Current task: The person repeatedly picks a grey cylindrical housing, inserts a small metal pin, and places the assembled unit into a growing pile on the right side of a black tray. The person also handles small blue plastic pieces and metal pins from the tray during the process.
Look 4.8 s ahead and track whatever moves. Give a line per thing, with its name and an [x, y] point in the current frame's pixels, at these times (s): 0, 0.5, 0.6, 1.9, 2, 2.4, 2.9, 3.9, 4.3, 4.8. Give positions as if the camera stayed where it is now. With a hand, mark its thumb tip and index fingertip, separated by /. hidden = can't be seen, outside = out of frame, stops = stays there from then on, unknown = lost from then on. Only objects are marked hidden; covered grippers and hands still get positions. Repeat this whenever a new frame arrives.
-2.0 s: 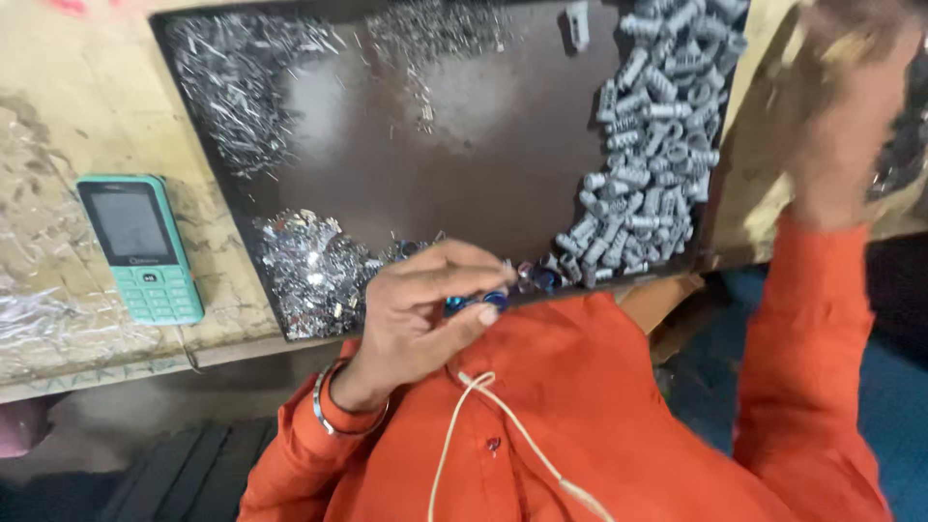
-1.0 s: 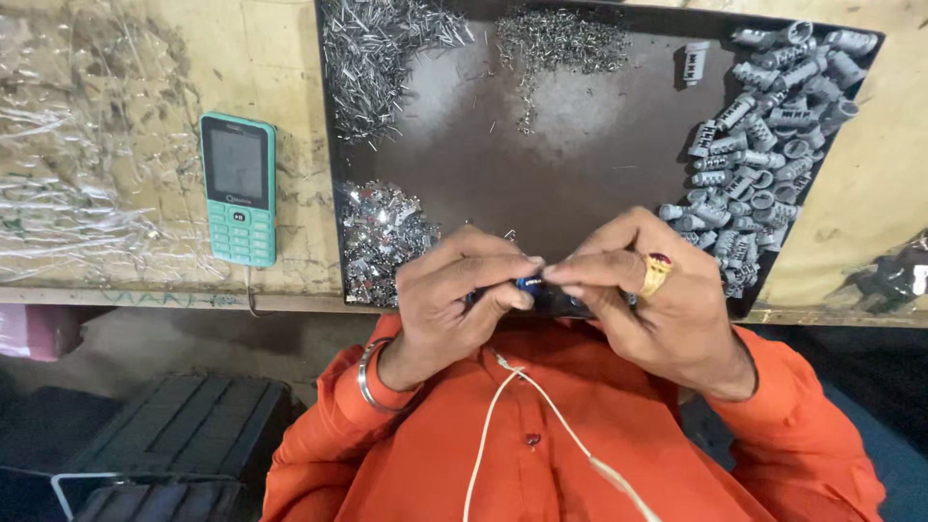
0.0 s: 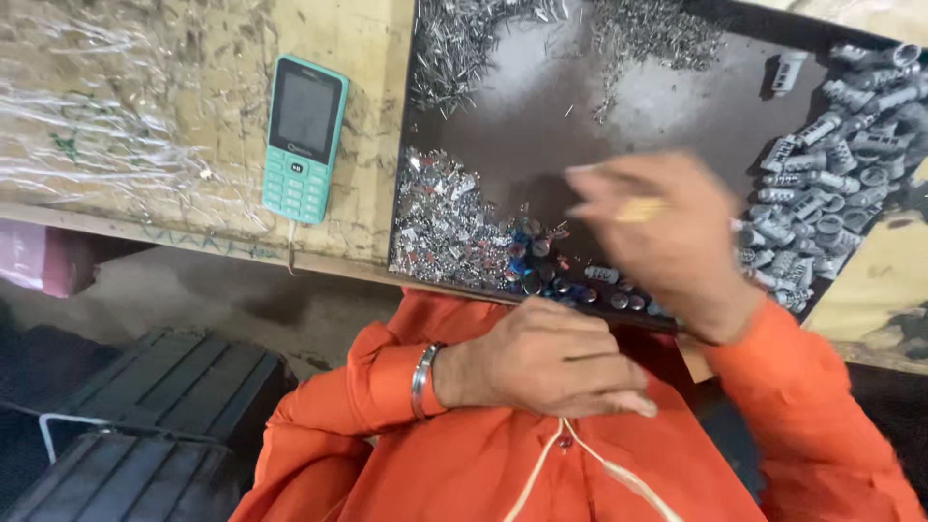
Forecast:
small metal clip: hidden hidden hidden [511, 255] [516, 250] [548, 266] [551, 271] [552, 247] [557, 264] [569, 305]
left hand: [647, 401]/[629, 370] [517, 253]/[534, 221] [512, 257]/[535, 225] [490, 249]/[518, 217] [506, 249]/[516, 225] [539, 260]/[546, 253] [538, 271]/[547, 266] [543, 248]/[548, 243] [555, 263]/[548, 264] [560, 305]/[558, 300]
right hand: [578, 204]/[593, 170] [566, 228]/[557, 219] [664, 163]/[674, 143] [586, 210]/[587, 195] [585, 241]/[587, 225] [582, 266]/[578, 260] [566, 271]/[563, 260] [586, 255]/[598, 243] [582, 270]/[592, 259] [585, 318]/[597, 292]

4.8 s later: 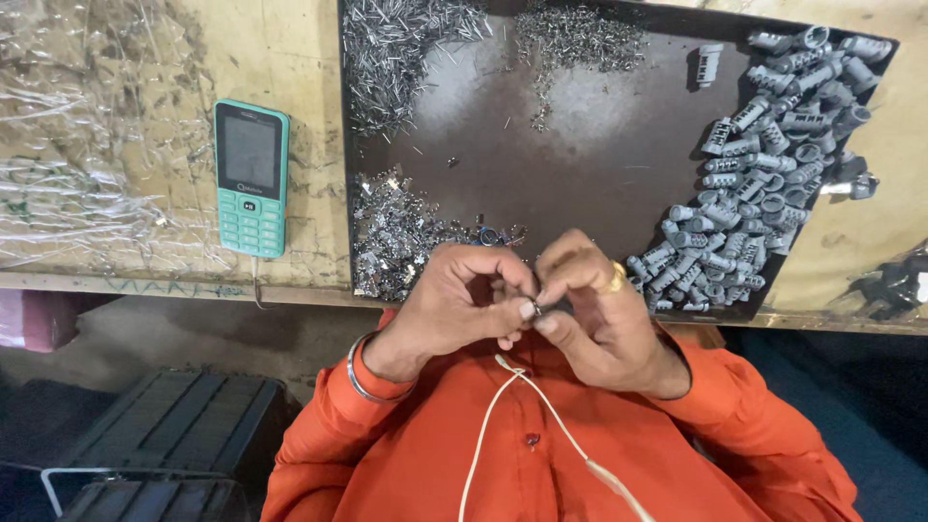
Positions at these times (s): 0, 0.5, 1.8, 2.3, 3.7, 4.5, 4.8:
grey slotted cylindrical housing: [708, 64] [704, 56] [537, 248] [507, 262] [523, 279] hidden hidden
black-headed key with metal cylinder: [851, 183] [851, 183] [851, 183] [851, 183] [863, 202] hidden hidden
small blue plastic cap: hidden hidden hidden [560, 251] [550, 280] hidden hidden
small metal clip: [535, 307] [541, 276] [531, 269] hidden hidden hidden hidden
left hand: [528, 309]/[525, 304] [532, 283]/[530, 281] [523, 272]/[521, 252] [504, 267]/[509, 246] [555, 291]/[550, 268] [532, 287]/[447, 174] [442, 254]/[425, 234]
right hand: [551, 319]/[560, 293] [665, 45]/[696, 27] [560, 285]/[552, 275] [572, 257]/[568, 243] [857, 234]/[867, 197] [625, 136]/[630, 107] [492, 186]/[483, 174]

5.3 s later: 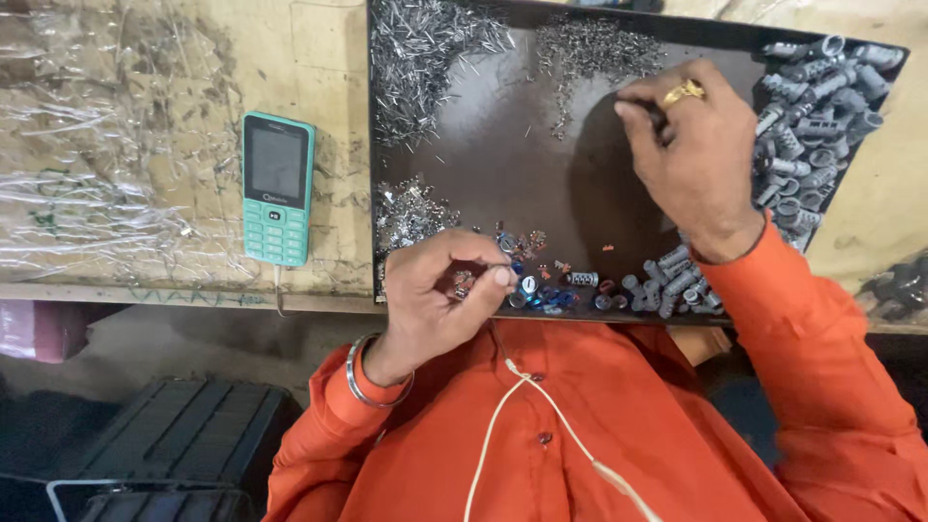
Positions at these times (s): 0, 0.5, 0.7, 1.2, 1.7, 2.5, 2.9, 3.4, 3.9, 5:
small metal clip: [509, 270] [518, 265] [543, 258] [571, 238] [578, 261] [521, 257] [502, 248] [511, 253] [536, 269] [558, 278]
thin metal pin: hidden hidden hidden hidden hidden hidden hidden [528, 250] [545, 270] hidden
left hand: [496, 272]/[488, 270] [508, 263]/[515, 246] [532, 254]/[543, 250] [562, 234]/[566, 239] [568, 260]/[577, 261] [509, 260]/[510, 257] [494, 252]/[488, 250] [507, 255]/[504, 251] [531, 268]/[523, 272] [552, 285]/[547, 282]
right hand: [640, 133]/[647, 121] [658, 112]/[666, 104] [677, 93]/[673, 81] [610, 248]/[607, 233] [603, 264]/[600, 255] [471, 78]/[479, 70] [490, 229]/[470, 207] [543, 250]/[540, 238] [557, 269]/[559, 262] [715, 150]/[724, 113]

